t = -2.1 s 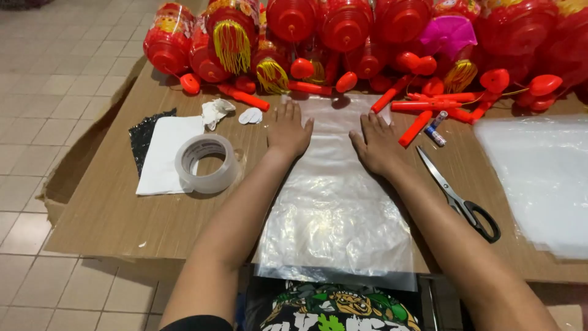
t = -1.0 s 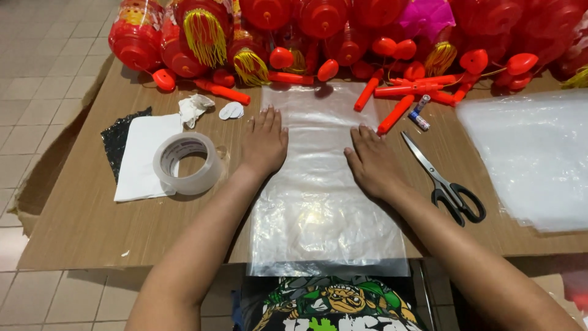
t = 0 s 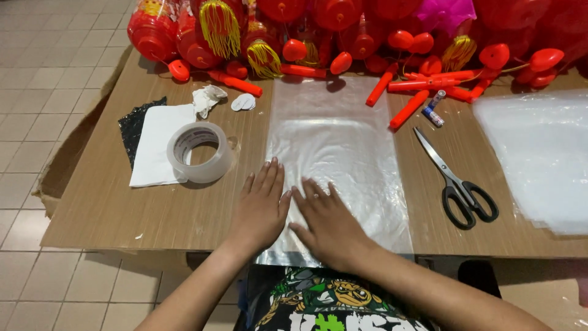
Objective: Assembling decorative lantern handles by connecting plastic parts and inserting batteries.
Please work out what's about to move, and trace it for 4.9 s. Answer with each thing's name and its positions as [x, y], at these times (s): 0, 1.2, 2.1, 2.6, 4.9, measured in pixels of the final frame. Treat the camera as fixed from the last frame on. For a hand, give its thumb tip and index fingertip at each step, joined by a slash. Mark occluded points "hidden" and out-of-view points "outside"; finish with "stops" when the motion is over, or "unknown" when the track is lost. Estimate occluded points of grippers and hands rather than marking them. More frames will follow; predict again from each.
left hand: [290, 193]/[282, 169] [306, 102]/[294, 84] [325, 240]/[328, 204] [297, 152]/[297, 120] unknown
right hand: [287, 223]/[293, 191] [355, 216]/[362, 184] [327, 138]/[334, 114] [332, 195]/[330, 168] [374, 176]/[397, 134]

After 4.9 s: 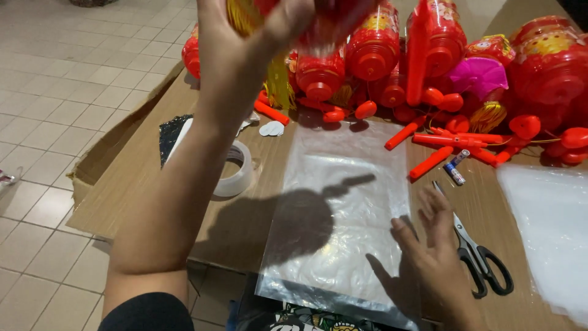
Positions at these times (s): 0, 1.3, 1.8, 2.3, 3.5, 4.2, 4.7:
red floral lantern with gold tassel: hidden [321, 179] [321, 179] [321, 179] [321, 179] [334, 184] [336, 192]
red lantern with yellow and floral print: [191, 53] [191, 53] [191, 53] [205, 42] [220, 31] [214, 54] [214, 54]
right hand: [390, 225]/[419, 188] [366, 180]/[369, 162] [379, 175]/[381, 165] [378, 175]/[380, 160] [375, 177]/[379, 163] [368, 200]/[372, 176] [380, 197]/[383, 173]

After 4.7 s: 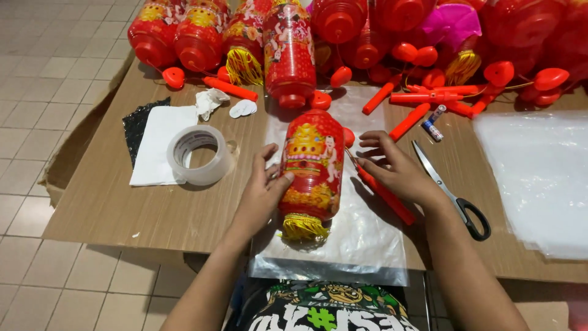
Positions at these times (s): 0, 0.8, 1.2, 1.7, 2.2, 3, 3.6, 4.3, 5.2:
red floral lantern with gold tassel: [312, 165] [322, 146] [304, 130] stops
red plastic handle tube: [393, 202] [424, 214] [394, 207] [382, 215] [378, 209] [364, 210] [365, 210] [379, 203] [328, 198]
small red handle cap on a wire: [365, 174] [382, 185] [357, 189] [345, 195] [338, 187] [337, 189] [334, 187] [331, 190] [338, 219]
blue and white AA battery: [435, 115] [435, 115] [435, 115] [435, 115] [435, 115] [435, 115] [435, 115] [435, 115] [445, 107]
left hand: [293, 177]/[275, 147] [305, 184]/[317, 173] [344, 203]/[358, 179] [347, 200]/[353, 190] [342, 194]/[346, 183] [345, 200]/[348, 185] [344, 198]/[342, 184] [338, 192]/[337, 188] [339, 206]/[339, 189]
right hand: [357, 165]/[358, 139] [422, 215]/[419, 210] [397, 200]/[387, 197] [382, 219]/[386, 208] [373, 218]/[374, 200] [372, 220]/[360, 215] [366, 218]/[364, 207] [379, 214]/[382, 198] [429, 112]/[445, 93]

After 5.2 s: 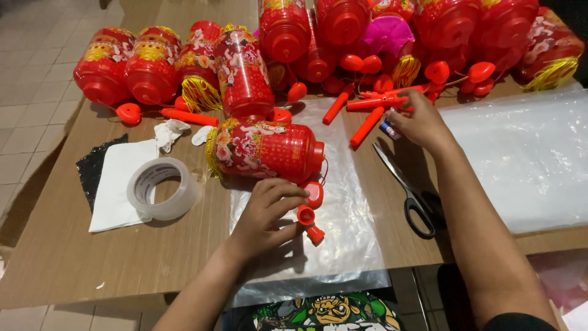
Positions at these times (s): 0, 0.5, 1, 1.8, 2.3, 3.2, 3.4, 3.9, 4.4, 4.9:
red plastic handle tube: [301, 214] [300, 207] [297, 200] [295, 199] [286, 190] [282, 190] [281, 189] [263, 169] [276, 179] [286, 182]
small red handle cap on a wire: [315, 235] [315, 235] [315, 235] [315, 235] [315, 235] [315, 235] [315, 235] [315, 237] [330, 154] [329, 166]
blue and white AA battery: [390, 131] [390, 131] [376, 122] [323, 180] [310, 168] [293, 172] hidden hidden hidden hidden
blue and white AA battery: [397, 111] [403, 109] [401, 116] [341, 162] [332, 166] [307, 156] [293, 176] [265, 156] [289, 167] [303, 172]
left hand: [310, 221]/[307, 205] [309, 219]/[305, 198] [305, 212]/[300, 195] [303, 207]/[295, 190] [290, 199]/[282, 185] [290, 198]/[281, 185] [288, 197]/[280, 185] [266, 183]/[266, 168] [278, 189]/[277, 168] [288, 195]/[281, 172]
right hand: [382, 118]/[394, 99] [395, 115]/[396, 116] [376, 128]/[388, 131] [326, 190]/[326, 182] [319, 175]/[314, 170] [311, 167]/[308, 150] [303, 176]/[296, 159] [319, 235]/[303, 233] [339, 163]/[333, 163] [329, 178]/[321, 158]

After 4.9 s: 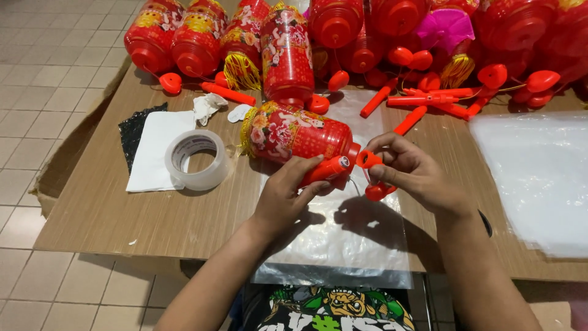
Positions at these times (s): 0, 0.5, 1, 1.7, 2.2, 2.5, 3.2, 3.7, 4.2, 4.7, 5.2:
red plastic handle tube: [324, 170] [324, 170] [340, 180] [336, 179] [336, 180] [330, 187] [331, 185] [332, 187] [327, 180] [329, 165] [320, 172]
small red handle cap on a wire: [368, 160] [356, 174] [371, 179] [367, 171] [368, 171] [366, 176] [365, 175] [366, 178] [367, 175] [369, 158] [356, 166]
blue and white AA battery: [344, 162] [344, 166] [359, 174] [352, 168] [352, 169] [350, 175] [348, 172] [349, 176] [340, 169] [352, 159] hidden
left hand: [325, 183]/[321, 159] [326, 206]/[317, 166] [330, 194]/[330, 172] [334, 190]/[335, 200] [331, 187]/[333, 199] [334, 192]/[329, 200] [331, 190]/[326, 202] [337, 195]/[328, 203] [333, 181]/[336, 185] [337, 178]/[340, 154] [330, 180]/[335, 162]
right hand: [370, 171]/[364, 150] [349, 190]/[338, 163] [344, 191]/[334, 167] [344, 183]/[324, 165] [341, 185]/[322, 167] [341, 190]/[322, 171] [340, 189]/[321, 170] [343, 192]/[323, 170] [364, 182]/[354, 166] [371, 170]/[366, 157] [358, 176]/[348, 158]

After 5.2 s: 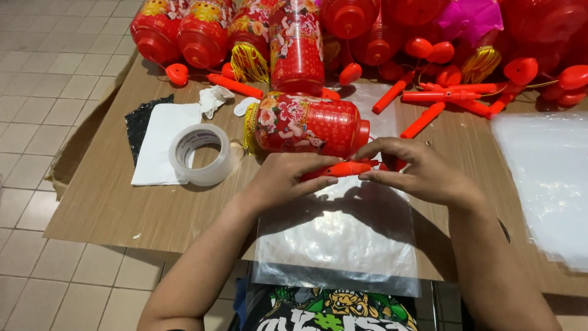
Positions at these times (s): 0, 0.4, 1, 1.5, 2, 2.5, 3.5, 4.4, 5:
red plastic handle tube: [323, 171] [321, 170] [321, 180] [315, 186] [314, 191] [314, 186] [317, 186] [319, 185] [331, 178]
small red handle cap on a wire: [361, 167] [359, 168] [352, 174] [352, 175] [352, 184] [349, 175] [351, 177] [352, 174] [357, 174]
left hand: [334, 180]/[340, 161] [334, 178]/[340, 160] [331, 179]/[342, 175] [328, 175]/[339, 180] [324, 175]/[337, 195] [328, 171]/[335, 182] [329, 172]/[337, 186] [331, 168]/[337, 184] [337, 176]/[342, 171]
right hand: [363, 177]/[353, 157] [361, 179]/[352, 162] [357, 183]/[351, 169] [358, 182]/[351, 170] [357, 191]/[350, 180] [353, 185]/[344, 168] [354, 187]/[349, 170] [354, 183]/[350, 169] [354, 182]/[348, 171]

